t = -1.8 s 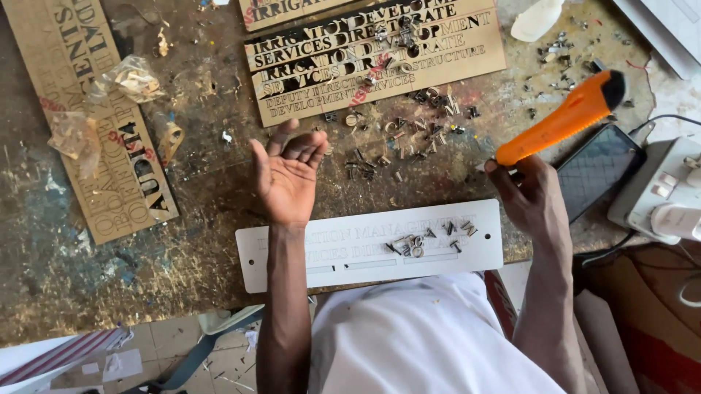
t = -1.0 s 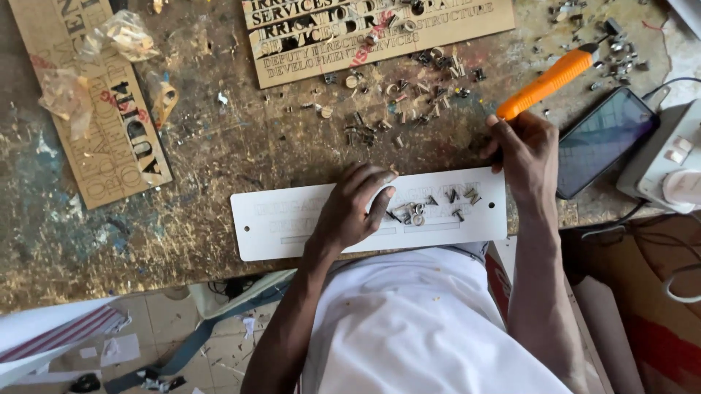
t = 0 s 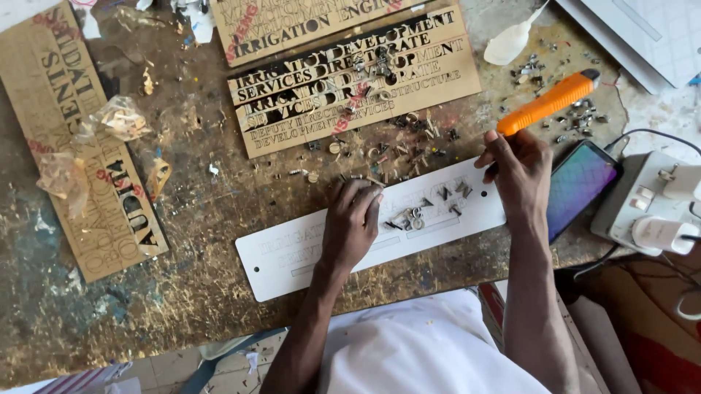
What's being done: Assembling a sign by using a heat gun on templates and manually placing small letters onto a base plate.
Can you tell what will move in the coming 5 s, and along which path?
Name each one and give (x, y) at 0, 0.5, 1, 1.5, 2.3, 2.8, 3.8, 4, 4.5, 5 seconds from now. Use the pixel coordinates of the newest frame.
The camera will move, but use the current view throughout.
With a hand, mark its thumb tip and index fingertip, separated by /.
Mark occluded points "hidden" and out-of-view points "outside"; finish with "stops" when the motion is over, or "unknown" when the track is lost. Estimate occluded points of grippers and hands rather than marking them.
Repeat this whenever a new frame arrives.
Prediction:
small gold letter M: (463, 189) (463, 189) (448, 209) (415, 237) (452, 206) (429, 198) (469, 204) (469, 204) (469, 204) hidden
left hand: (380, 195)/(382, 192) (381, 200)/(385, 197) (390, 207)/(396, 193) (408, 245)/(415, 234) (364, 230)/(364, 223) (353, 233)/(356, 227) (332, 231)/(339, 222) (334, 231)/(340, 222) (337, 233)/(344, 226) (350, 238)/(358, 237)
right hand: (486, 129)/(485, 140) (463, 144)/(466, 147) (443, 180)/(439, 168) (420, 239)/(417, 227) (457, 218)/(455, 204) (431, 206)/(429, 196) (375, 195)/(361, 197) (378, 202)/(362, 200) (386, 206)/(372, 200) (424, 217)/(414, 208)

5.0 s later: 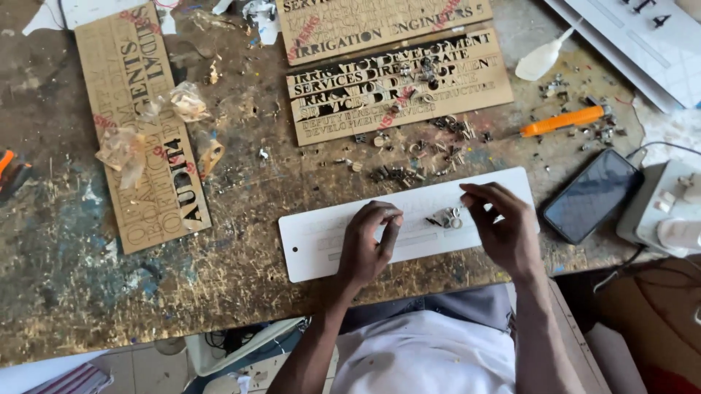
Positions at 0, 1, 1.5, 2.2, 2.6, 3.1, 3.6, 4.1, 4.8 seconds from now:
white sign base plate: (407, 224) (407, 224) (407, 224) (407, 224) (407, 224) (407, 224) (411, 222) (414, 204) (410, 200)
left hand: (398, 214)/(404, 216) (377, 171)/(384, 167) (379, 173)/(384, 167) (375, 174)/(379, 168) (366, 170)/(371, 166) (330, 171)/(333, 164) (295, 226)/(294, 218) (305, 209)/(306, 202) (416, 206)/(422, 198)
right hand: (468, 198)/(458, 189) (463, 165)/(453, 158) (492, 145)/(517, 174) (460, 148)/(479, 166) (447, 144)/(447, 121) (461, 149)/(456, 144) (477, 194)/(472, 191) (499, 169)/(496, 168) (518, 180)/(517, 167)

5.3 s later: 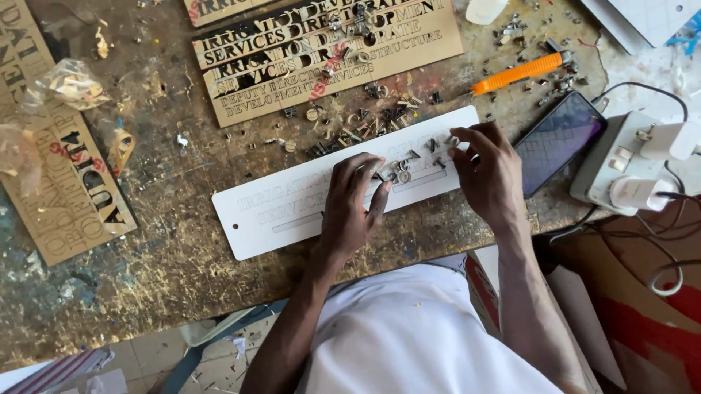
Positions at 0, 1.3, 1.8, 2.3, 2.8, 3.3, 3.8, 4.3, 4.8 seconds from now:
small gold letter M: (452, 142) (432, 170) (414, 147) stops
left hand: (386, 183)/(384, 161) (416, 193)/(415, 155) (405, 173)/(403, 141) stops
right hand: (454, 149)/(451, 132) (429, 169)/(434, 149) (422, 151)/(424, 132) (427, 151)/(421, 138) (431, 148)/(421, 135) (430, 149)/(422, 136) (429, 150)/(420, 134) (429, 148)/(422, 132) (429, 148)/(422, 128)

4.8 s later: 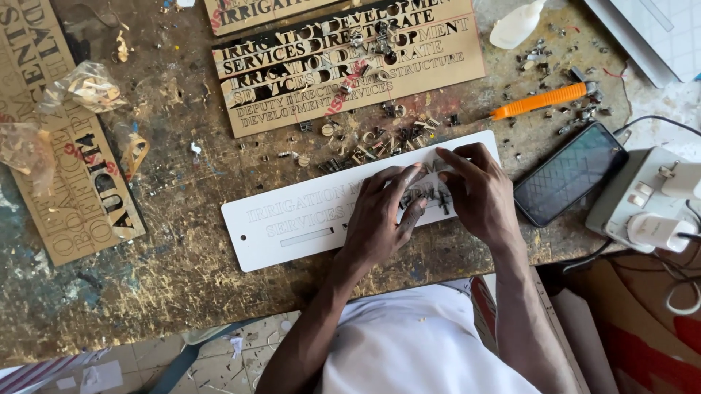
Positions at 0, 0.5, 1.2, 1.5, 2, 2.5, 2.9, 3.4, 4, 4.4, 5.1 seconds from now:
small gold letter M: hidden hidden (450, 176) (425, 195) (358, 189) stops
left hand: (421, 199)/(419, 163) (423, 199)/(418, 165) (381, 213)/(383, 190) (416, 227)/(415, 200) (331, 200)/(328, 179) (343, 195)/(342, 183) (347, 195)/(344, 184) (349, 197)/(344, 186) (347, 195)/(343, 185) (347, 196)/(344, 185) (346, 197)/(341, 180)
right hand: (444, 171)/(438, 151) (433, 132)/(430, 111) (450, 182)/(448, 163) (426, 201)/(424, 183) (356, 193)/(356, 184) (366, 193)/(353, 185) (365, 189)/(355, 181) (365, 189)/(356, 184) (365, 190)/(355, 182) stops

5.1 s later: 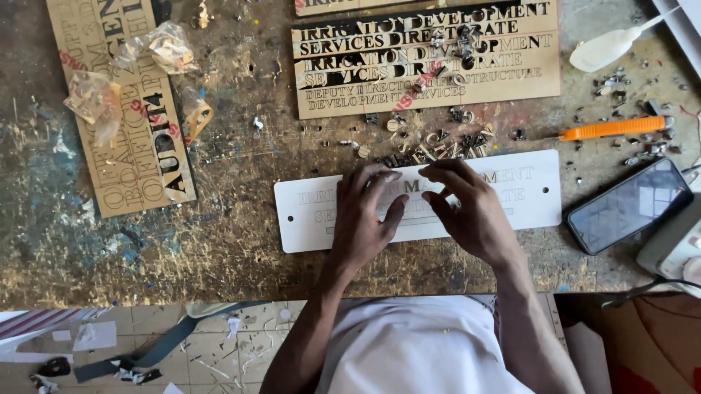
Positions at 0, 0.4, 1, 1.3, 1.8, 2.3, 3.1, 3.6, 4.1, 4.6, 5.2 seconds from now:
small gold letter D: hidden hidden (366, 152) (397, 155) (453, 165) (487, 141) (519, 153) (498, 171) (457, 172) (393, 197) (422, 226)
left hand: (403, 195)/(401, 177) (360, 162)/(361, 144) (367, 157)/(364, 147) (396, 160)/(394, 142) (448, 174)/(452, 156) (475, 142)/(479, 132) (508, 152)/(507, 135) (362, 149)/(372, 140) (379, 135)/(385, 128) (318, 188)/(317, 173) (317, 209)/(326, 201)
right hand: (425, 195)/(418, 177) (443, 159)/(436, 147) (429, 160)/(424, 154) (404, 163)/(399, 152) (455, 169)/(458, 158) (500, 142)/(491, 131) (530, 156)/(524, 143) (501, 167)/(496, 163) (455, 179)/(452, 164) (396, 203)/(388, 190) (426, 230)/(419, 218)

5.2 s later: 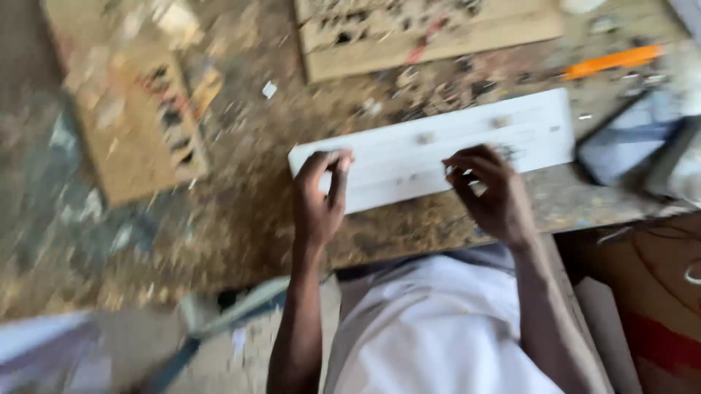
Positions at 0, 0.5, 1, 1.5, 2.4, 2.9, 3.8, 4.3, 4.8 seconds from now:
small gold letter D: (448, 170) (440, 159) (428, 156) stops
left hand: (345, 161)/(352, 153) (417, 161)/(423, 157) (411, 157)/(418, 156) (408, 160)/(418, 156) (411, 158)/(418, 154) stops
right hand: (453, 174)/(444, 162) (448, 169)/(445, 145) (437, 164)/(437, 132) stops

